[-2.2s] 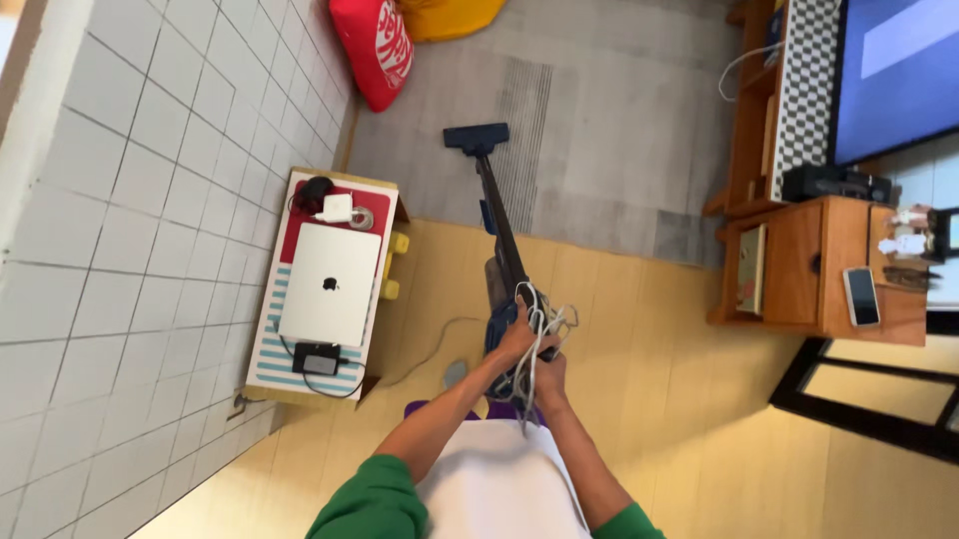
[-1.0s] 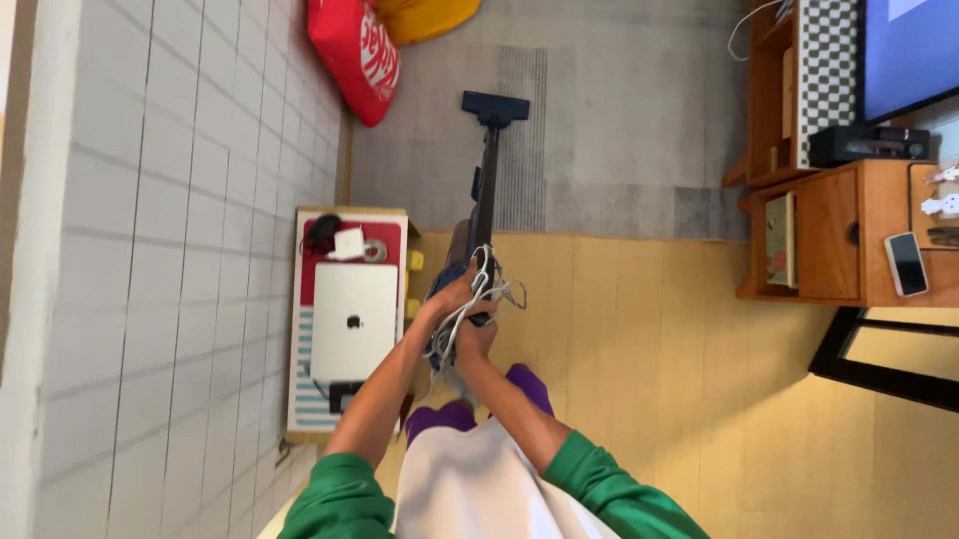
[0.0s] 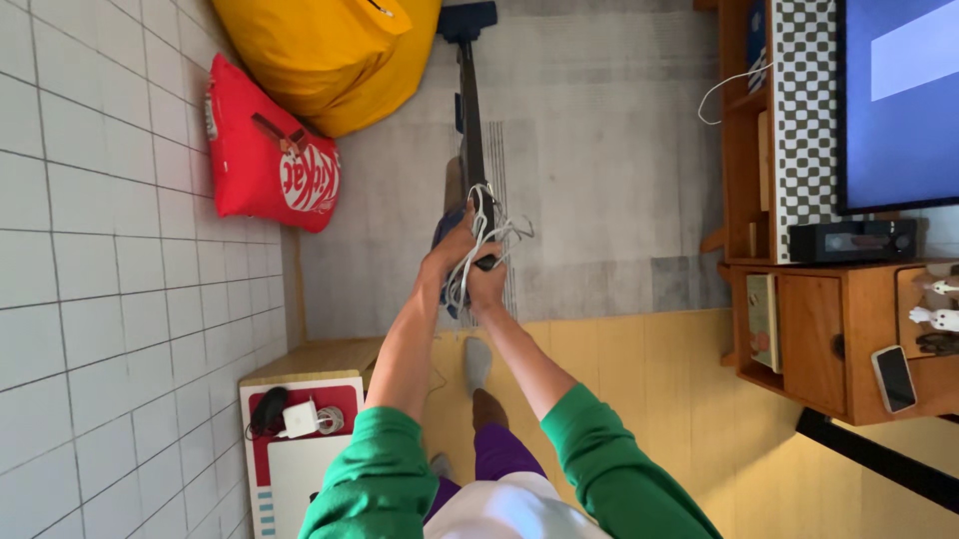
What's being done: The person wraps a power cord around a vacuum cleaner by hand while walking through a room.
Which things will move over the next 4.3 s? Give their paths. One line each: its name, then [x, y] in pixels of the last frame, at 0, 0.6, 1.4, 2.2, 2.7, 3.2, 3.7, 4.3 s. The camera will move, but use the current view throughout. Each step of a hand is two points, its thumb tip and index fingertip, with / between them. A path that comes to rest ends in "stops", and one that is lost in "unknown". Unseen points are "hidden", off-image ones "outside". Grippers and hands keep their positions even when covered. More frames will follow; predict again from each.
dark blue stick vacuum cleaner: [472, 172] [514, 285] [496, 484] [511, 312] [559, 180] [590, 149] [577, 279] [565, 446]
grey power cord: [481, 243] [538, 358] outside [504, 381] [559, 255] [613, 226] [588, 356] [573, 518]
left hand: [496, 249]/[467, 200] [560, 371]/[515, 311] outside/[496, 512] [527, 402]/[504, 332] [584, 261]/[551, 204] [626, 233]/[588, 190] [601, 366]/[568, 313] outside/[554, 478]
right hand: [466, 254]/[474, 253] [523, 379]/[530, 373] outside [490, 380]/[498, 376] [549, 257]/[550, 259] [603, 233]/[602, 236] [573, 369]/[579, 357] outside

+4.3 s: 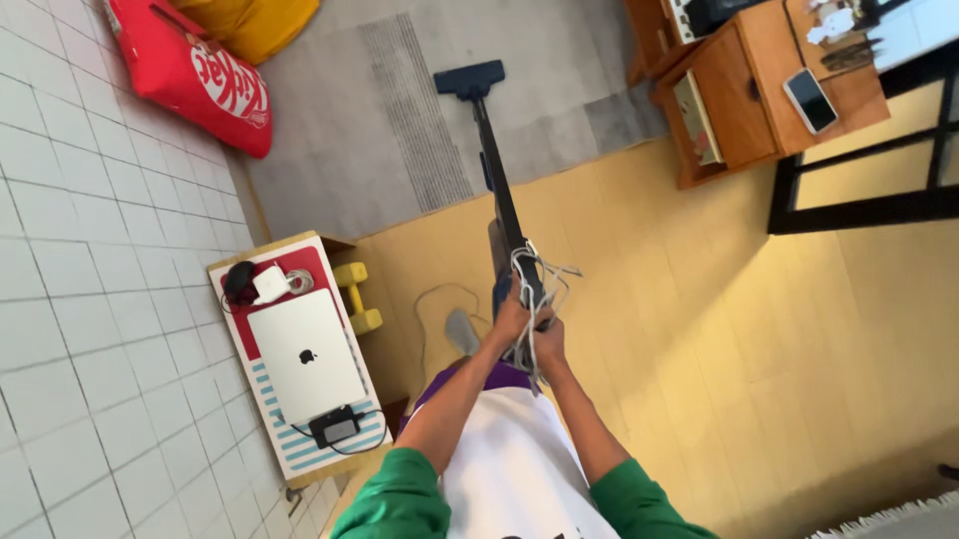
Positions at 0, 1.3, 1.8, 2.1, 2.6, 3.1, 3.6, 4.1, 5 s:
dark blue stick vacuum cleaner: [508, 228] [516, 257] [518, 179] [540, 104] [559, 3] outside outside [637, 117] [639, 317]
grey power cord: [533, 292] [530, 328] [525, 247] [549, 170] [578, 71] outside [624, 48] [680, 183] [671, 387]
left hand: [549, 313]/[511, 269] [543, 343]/[513, 288] [545, 251]/[515, 209] [566, 179]/[536, 147] [592, 77]/[556, 54] outside [640, 64]/[591, 41] [699, 191]/[643, 159] [689, 407]/[640, 352]
right hand: [520, 324]/[530, 325] [524, 332]/[517, 339] [514, 252]/[515, 256] [532, 195]/[542, 196] [565, 87]/[576, 84] [582, 12]/[587, 13] [615, 58]/[621, 57] [674, 188]/[669, 198] [667, 399]/[653, 403]

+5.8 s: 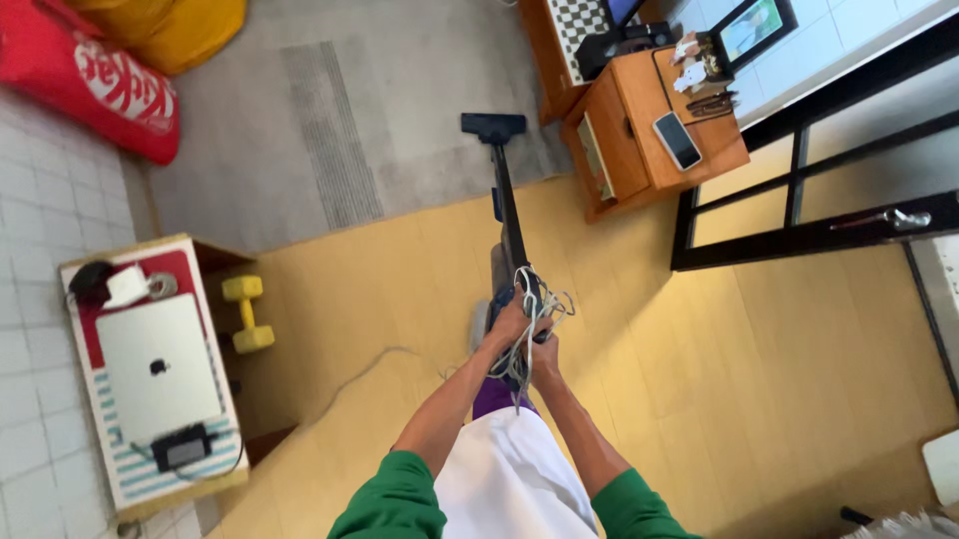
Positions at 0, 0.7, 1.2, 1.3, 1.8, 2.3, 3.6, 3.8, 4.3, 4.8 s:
dark blue stick vacuum cleaner: [512, 252] [526, 91] [503, 22] [500, 19] [518, 78] [536, 177] [509, 464] [492, 477] [440, 418] [500, 350]
grey power cord: [532, 311] [548, 155] [519, 86] [517, 81] [538, 143] [563, 244] outside outside [421, 482] [488, 407]
left hand: [548, 325]/[511, 284] [562, 159]/[525, 136] [528, 93]/[498, 72] [527, 90]/[497, 68] [546, 154]/[515, 125] [577, 259]/[535, 223] outside/[511, 495] outside/[492, 513] [428, 510]/[433, 443] [495, 424]/[496, 388]
right hand: [517, 328]/[521, 329] [534, 158]/[543, 158] [502, 95]/[510, 94] [502, 93]/[509, 88] [519, 149]/[522, 147] [548, 255]/[546, 261] outside outside [405, 473]/[406, 470] [468, 404]/[463, 401]

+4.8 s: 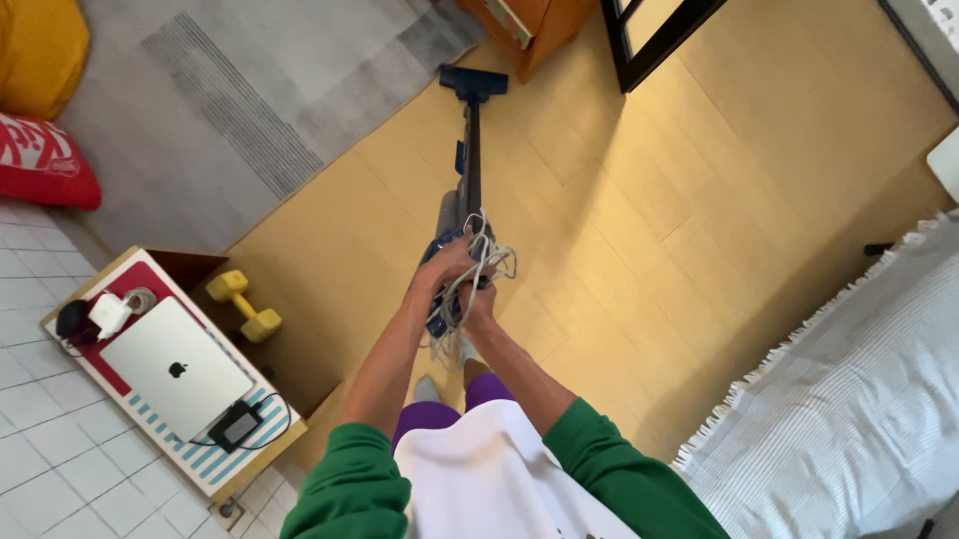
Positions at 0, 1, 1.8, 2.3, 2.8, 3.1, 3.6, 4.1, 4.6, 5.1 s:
dark blue stick vacuum cleaner: [468, 210] [545, 337] [684, 400] [695, 353] [702, 303] [693, 262] [655, 224] [602, 181] [610, 147] [642, 139]
grey power cord: [479, 266] [585, 395] [763, 459] [799, 402] [781, 326] [768, 272] [718, 228] [666, 177] [673, 133] [735, 103]
left hand: [489, 274]/[480, 247] [600, 416]/[553, 371] [757, 486]/[697, 436] [758, 396]/[754, 398] [714, 357]/[702, 356] [737, 346]/[714, 341] [704, 278]/[672, 272] [694, 246]/[682, 248] [704, 217]/[697, 223] [756, 184]/[740, 191]
right hand: [460, 272]/[457, 273] [571, 420]/[572, 414] [775, 504]/[759, 478] [811, 441]/[799, 414] [807, 367]/[788, 346] [796, 304]/[778, 285] [749, 255]/[738, 243] [691, 193]/[683, 188] [704, 148]/[696, 143] [755, 120]/[742, 113]

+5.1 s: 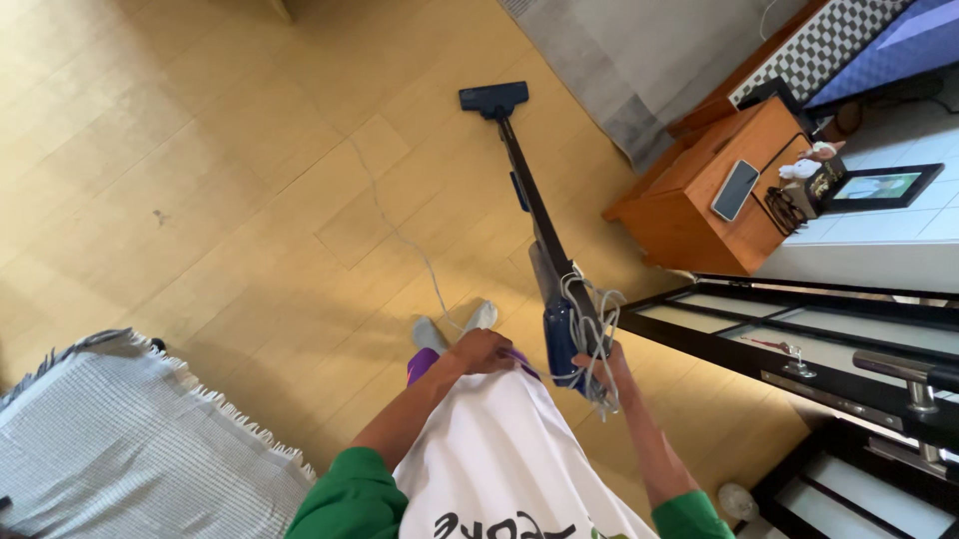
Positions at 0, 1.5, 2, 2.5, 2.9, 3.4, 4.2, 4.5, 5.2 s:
dark blue stick vacuum cleaner: [550, 252] [512, 41] [499, 68] [544, 97] [537, 69] [462, 47] [425, 37] [455, 70] [565, 99]
grey power cord: [590, 332] [561, 94] [540, 129] [601, 149] [604, 111] [524, 86] [483, 85] [512, 114] [647, 120]
left hand: [513, 367]/[505, 358] [510, 177]/[503, 184] [495, 174]/[486, 191] [579, 191]/[571, 196] [581, 161]/[568, 155] [515, 159]/[512, 163] [466, 156]/[465, 158] [489, 163]/[486, 168] [526, 198]/[516, 214]
right hand: [576, 357]/[582, 348] [560, 127]/[562, 112] [537, 165]/[538, 154] [619, 187]/[614, 180] [624, 139]/[611, 129] [530, 115]/[528, 111] [485, 112]/[488, 113] [514, 147]/[523, 148] [680, 143]/[672, 137]

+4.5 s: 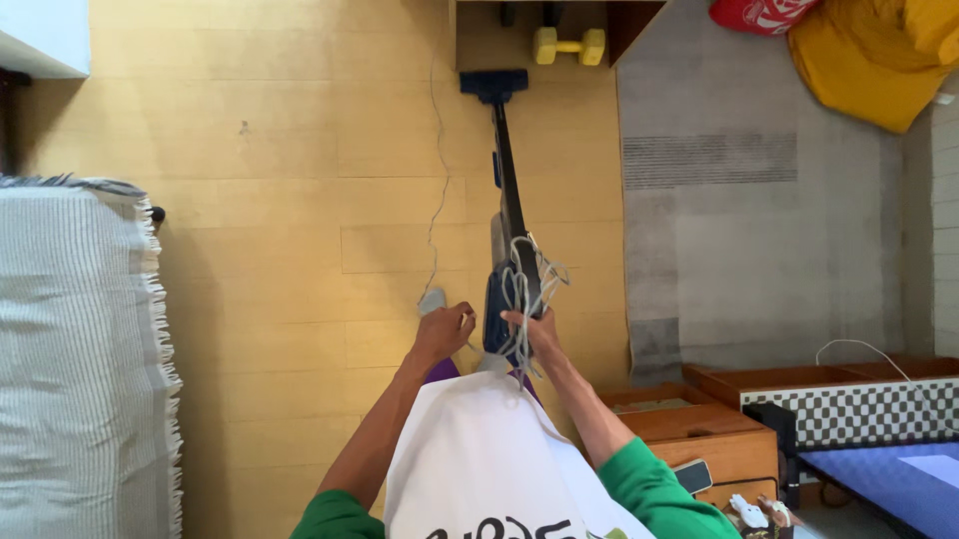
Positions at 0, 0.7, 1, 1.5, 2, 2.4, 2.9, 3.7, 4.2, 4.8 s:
dark blue stick vacuum cleaner: [511, 225] [570, 319] [573, 295] [529, 234] [481, 226] [487, 265] [454, 221] [365, 113] [393, 101] [354, 161]
grey power cord: [526, 292] [625, 387] [630, 370] [577, 299] [520, 294] [527, 335] [475, 277] [357, 152] [418, 162] [369, 230]
left hand: [473, 316]/[471, 316] [492, 357]/[477, 360] [512, 347]/[502, 345] [494, 332]/[485, 329] [455, 289]/[446, 290] [464, 312]/[460, 303] [427, 290]/[420, 259] [261, 181]/[255, 152] [253, 181]/[249, 165] [281, 196]/[294, 194]
right hand: [509, 316]/[516, 321] [628, 435]/[629, 422] [638, 413]/[630, 378] [587, 328]/[581, 300] [523, 338]/[520, 298] [531, 381]/[532, 363] [477, 317]/[476, 291] [357, 185]/[364, 184] [415, 193]/[422, 192] [361, 255]/[365, 251]

